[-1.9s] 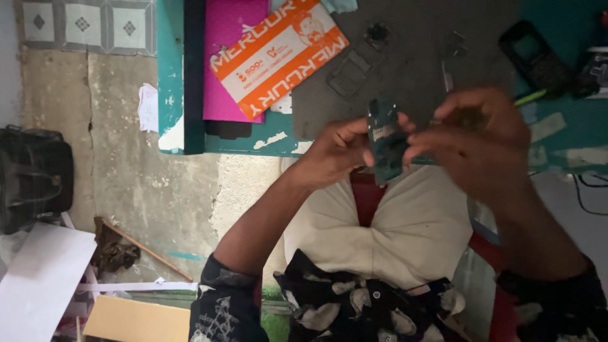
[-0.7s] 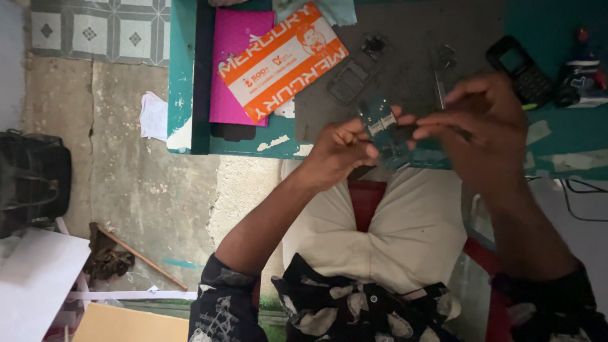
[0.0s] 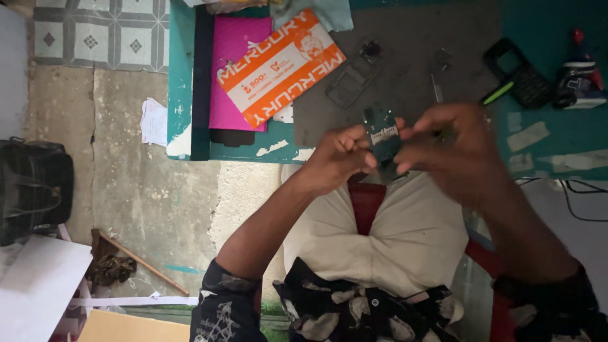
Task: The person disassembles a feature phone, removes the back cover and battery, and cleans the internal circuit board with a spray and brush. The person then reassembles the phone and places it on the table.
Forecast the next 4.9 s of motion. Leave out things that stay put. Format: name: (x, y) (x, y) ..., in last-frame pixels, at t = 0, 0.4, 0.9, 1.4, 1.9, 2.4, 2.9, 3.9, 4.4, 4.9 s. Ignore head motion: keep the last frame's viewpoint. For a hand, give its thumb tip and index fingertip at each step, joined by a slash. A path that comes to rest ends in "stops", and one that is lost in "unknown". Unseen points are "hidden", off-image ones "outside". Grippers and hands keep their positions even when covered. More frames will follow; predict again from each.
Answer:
green phone circuit board: (385, 142) (381, 135) (382, 134) (382, 130) (382, 131) (378, 127) (374, 120) (375, 122) (378, 124) (379, 127)
green and black toothbrush: (448, 127) (454, 122) (456, 121) (465, 110) (456, 122) (463, 118) (450, 113) (461, 114) (474, 106) (459, 118)
left hand: (379, 159)/(396, 121) (379, 155)/(393, 113) (377, 154)/(390, 113) (377, 151)/(389, 107) (377, 147)/(389, 108) (372, 142)/(384, 103) (368, 135)/(380, 99) (370, 139)/(381, 101) (371, 141)/(384, 105) (372, 142)/(386, 107)
right hand: (410, 149)/(419, 142) (403, 153)/(411, 148) (407, 142)/(412, 141) (409, 138)/(410, 140) (411, 143)/(413, 142) (414, 143)/(419, 140) (407, 142)/(411, 125) (414, 140)/(414, 131) (419, 132)/(418, 127) (411, 141)/(410, 132)

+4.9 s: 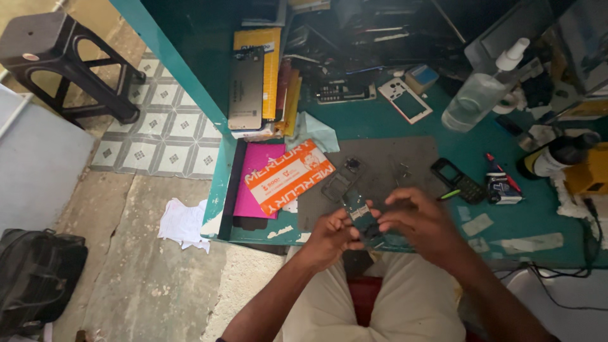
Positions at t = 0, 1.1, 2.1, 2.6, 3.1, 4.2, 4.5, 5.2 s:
green and black toothbrush: (418, 211) (417, 207) (422, 205) (433, 202) (431, 208) (432, 205) (427, 206) (427, 224)
right hand: (387, 229)/(384, 222) (392, 222)/(388, 217) (393, 221)/(389, 215) (398, 219)/(394, 214) (396, 226)/(393, 220) (401, 226)/(393, 218) (394, 228)/(392, 220) (398, 234)/(395, 229)

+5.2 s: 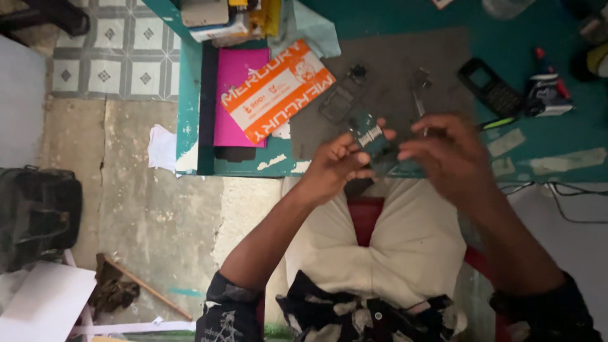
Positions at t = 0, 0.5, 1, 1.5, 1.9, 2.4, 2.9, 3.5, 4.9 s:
green and black toothbrush: (450, 139) (456, 129) (445, 128) (452, 122) (435, 131) (427, 148) (427, 149) (425, 150) (439, 128)
left hand: (369, 156)/(379, 122) (370, 149)/(382, 120) (370, 145)/(382, 118) (368, 141)/(380, 126) (377, 150)/(377, 135) (373, 144)/(371, 133) (372, 143)/(364, 148) (376, 142)/(377, 126) (368, 136)/(384, 137)
right hand: (412, 152)/(411, 146) (406, 146)/(410, 139) (403, 150)/(406, 144) (405, 136)/(408, 130) (400, 143)/(402, 133) (433, 242)/(428, 226) (453, 220)/(433, 207) (442, 194)/(455, 175) (396, 139)/(383, 135)

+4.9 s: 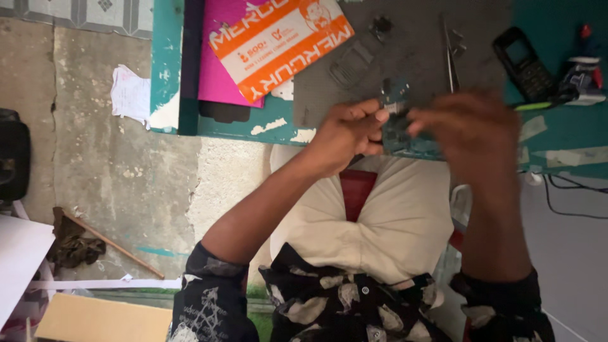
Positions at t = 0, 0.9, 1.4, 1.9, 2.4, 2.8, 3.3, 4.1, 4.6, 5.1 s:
green phone circuit board: (396, 116) (392, 116) (392, 119) (391, 121) (390, 107) (393, 110) (392, 114) (389, 111) (391, 109) (389, 105)
green and black toothbrush: (477, 115) (466, 113) (456, 89) (463, 93) (455, 104) (467, 100) (476, 83) (491, 95) (469, 118) (476, 120)
left hand: (384, 113)/(401, 115) (381, 113)/(398, 110) (381, 114)/(397, 115) (381, 115)/(398, 114) (379, 107)/(400, 105) (382, 111)/(399, 105) (381, 109)/(401, 109) (376, 106)/(400, 104) (380, 107)/(399, 99) (377, 104)/(399, 98)
right hand: (421, 121)/(409, 116) (419, 120)/(412, 119) (415, 126)/(409, 133) (412, 131)/(403, 135) (407, 128)/(399, 132) (415, 121)/(403, 127) (411, 113)/(400, 122) (436, 120)/(428, 119) (419, 136)/(414, 129) (429, 127)/(425, 129)

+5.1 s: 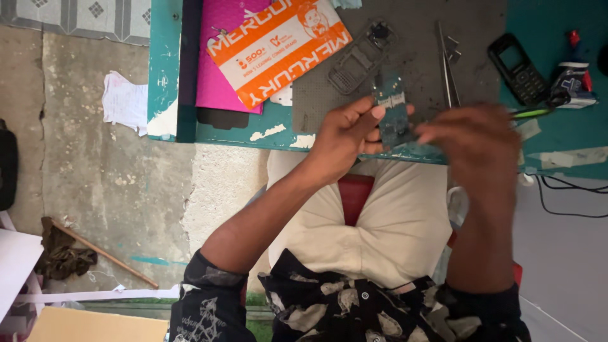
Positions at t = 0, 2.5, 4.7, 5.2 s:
green phone circuit board: (391, 110) (385, 91) (377, 82) (403, 85)
green and black toothbrush: (480, 124) (436, 68) stops
left hand: (380, 109)/(401, 103) (373, 96)/(392, 78) (369, 84)/(380, 66) (388, 93)/(403, 71)

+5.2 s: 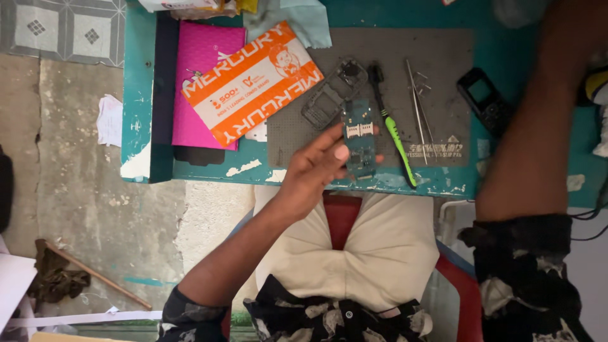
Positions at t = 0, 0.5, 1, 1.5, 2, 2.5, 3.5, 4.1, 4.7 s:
green phone circuit board: (360, 138) (348, 133) (346, 130) (349, 133) (349, 134) (347, 135) (344, 130) stops
green and black toothbrush: (391, 124) (391, 124) (394, 110) (405, 87) (392, 78) (385, 78) (392, 64) (409, 57) (406, 72)
clear spray bottle: (502, 14) (516, 11) (509, 6) stops
left hand: (343, 149)/(362, 122) (323, 137)/(350, 114) (333, 139)/(350, 114) (350, 157)/(349, 113) (348, 155)/(351, 112) (347, 155)/(349, 111) (346, 153)/(351, 112) (345, 154)/(348, 111) (345, 154)/(347, 109)

